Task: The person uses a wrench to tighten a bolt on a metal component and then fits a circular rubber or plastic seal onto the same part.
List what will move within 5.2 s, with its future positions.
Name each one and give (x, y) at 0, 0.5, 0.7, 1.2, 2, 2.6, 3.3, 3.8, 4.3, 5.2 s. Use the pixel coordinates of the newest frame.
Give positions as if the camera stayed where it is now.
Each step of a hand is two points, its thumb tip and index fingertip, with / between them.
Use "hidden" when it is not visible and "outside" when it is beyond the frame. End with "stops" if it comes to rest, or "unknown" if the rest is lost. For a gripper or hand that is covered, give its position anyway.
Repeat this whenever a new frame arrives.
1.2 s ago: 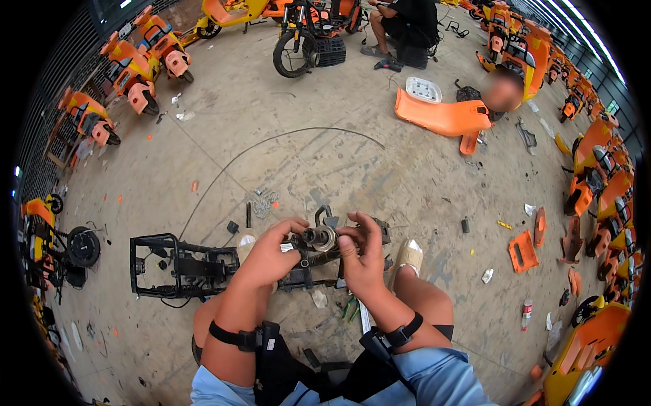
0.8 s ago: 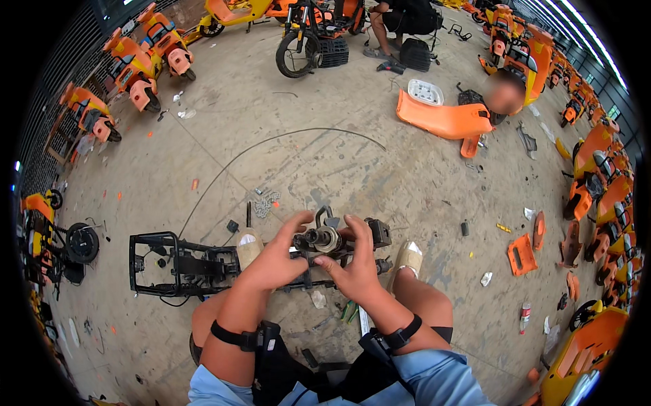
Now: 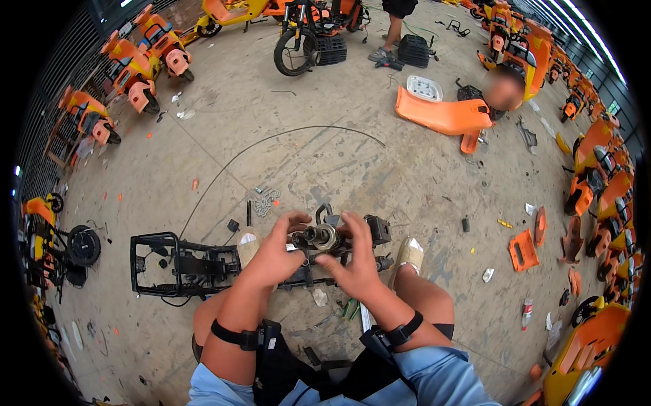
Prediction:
left hand: (297, 255)/(308, 224) (293, 254)/(307, 221) (288, 253)/(308, 223) (288, 256)/(312, 224) (285, 252)/(304, 220) (287, 251)/(307, 215) (282, 249)/(301, 223) (280, 250)/(300, 223) (288, 251)/(305, 216) (291, 254)/(310, 215)

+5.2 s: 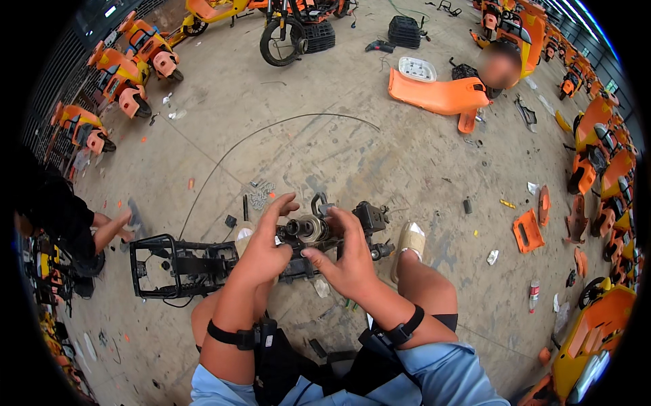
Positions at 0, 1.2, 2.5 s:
silver threaded ring nut: (309, 228) (309, 223) (319, 203)
left hand: (281, 248)/(297, 207) (290, 253)/(286, 197) (203, 374)/(197, 366)
right hand: (314, 245)/(334, 209) (344, 242)/(354, 216) (399, 241)/(401, 232)

